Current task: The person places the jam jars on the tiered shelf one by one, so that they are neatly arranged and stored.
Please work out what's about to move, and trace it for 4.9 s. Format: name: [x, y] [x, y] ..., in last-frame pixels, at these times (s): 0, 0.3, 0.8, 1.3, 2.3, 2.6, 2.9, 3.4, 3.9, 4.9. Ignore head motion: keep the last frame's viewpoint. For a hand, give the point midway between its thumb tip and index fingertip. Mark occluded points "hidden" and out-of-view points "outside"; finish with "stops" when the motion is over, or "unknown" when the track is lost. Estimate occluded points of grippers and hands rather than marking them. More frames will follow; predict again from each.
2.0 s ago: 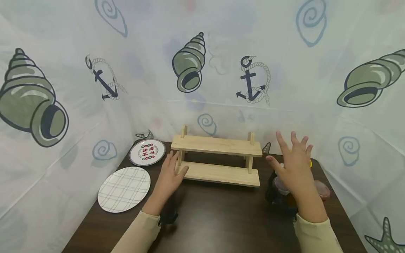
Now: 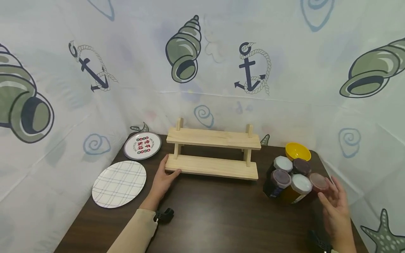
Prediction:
red jam jar: [315, 186] [315, 186] [316, 187] [321, 189] [327, 192] [339, 192] [347, 185] [303, 152] [236, 134] [198, 128]
right hand: [319, 184] [315, 185] [309, 185] [314, 185] [320, 188] [336, 188] [344, 181] [301, 149] [230, 132] [192, 124]

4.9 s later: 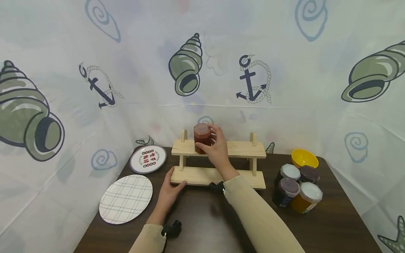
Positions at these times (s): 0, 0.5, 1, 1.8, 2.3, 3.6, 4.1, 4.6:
right hand: [196, 134] [197, 137] [194, 137] [195, 139] [198, 140] [315, 150] [321, 168] [305, 178]

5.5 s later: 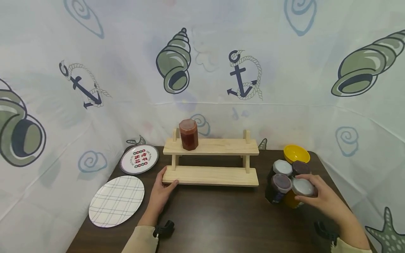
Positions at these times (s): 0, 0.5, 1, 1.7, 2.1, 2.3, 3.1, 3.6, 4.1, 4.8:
orange jam jar with white lid: [299, 193] [298, 193] [298, 193] [312, 183] [317, 180] [317, 174] [281, 154] [240, 145] [218, 135] [213, 134]
right hand: [289, 187] [289, 186] [290, 187] [307, 179] [312, 175] [314, 168] [280, 150] [236, 139] [213, 128] [211, 131]

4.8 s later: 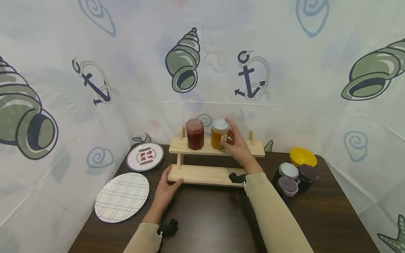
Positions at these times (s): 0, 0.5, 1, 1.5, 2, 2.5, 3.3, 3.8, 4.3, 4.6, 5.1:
right hand: [218, 131] [217, 131] [214, 133] [214, 135] [217, 132] [217, 131] [299, 141] [317, 167] [305, 177] [299, 177] [297, 178]

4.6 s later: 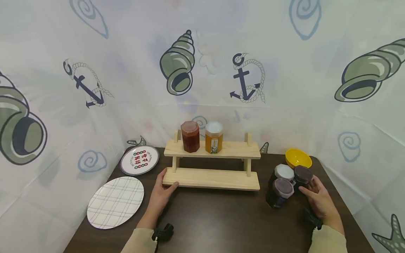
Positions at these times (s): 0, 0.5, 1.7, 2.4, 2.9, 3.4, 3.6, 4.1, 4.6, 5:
dark jam jar with dark lid: [301, 179] [301, 178] [303, 180] [310, 181] [324, 175] [343, 168] [330, 163] [288, 155] [250, 153] [245, 146]
right hand: [295, 179] [292, 179] [293, 178] [305, 173] unknown

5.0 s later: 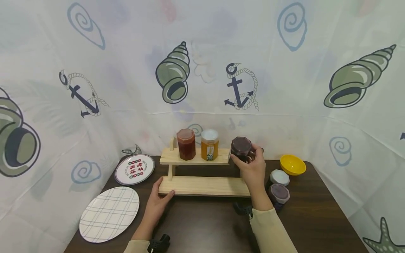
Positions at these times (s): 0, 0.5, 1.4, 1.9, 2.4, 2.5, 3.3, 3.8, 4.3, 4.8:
dark jam jar with dark lid: [240, 151] [237, 148] [235, 145] stops
right hand: [234, 150] [231, 146] [228, 145] [226, 146] [237, 147] [244, 148] [292, 166] [287, 169] [273, 185] [267, 190]

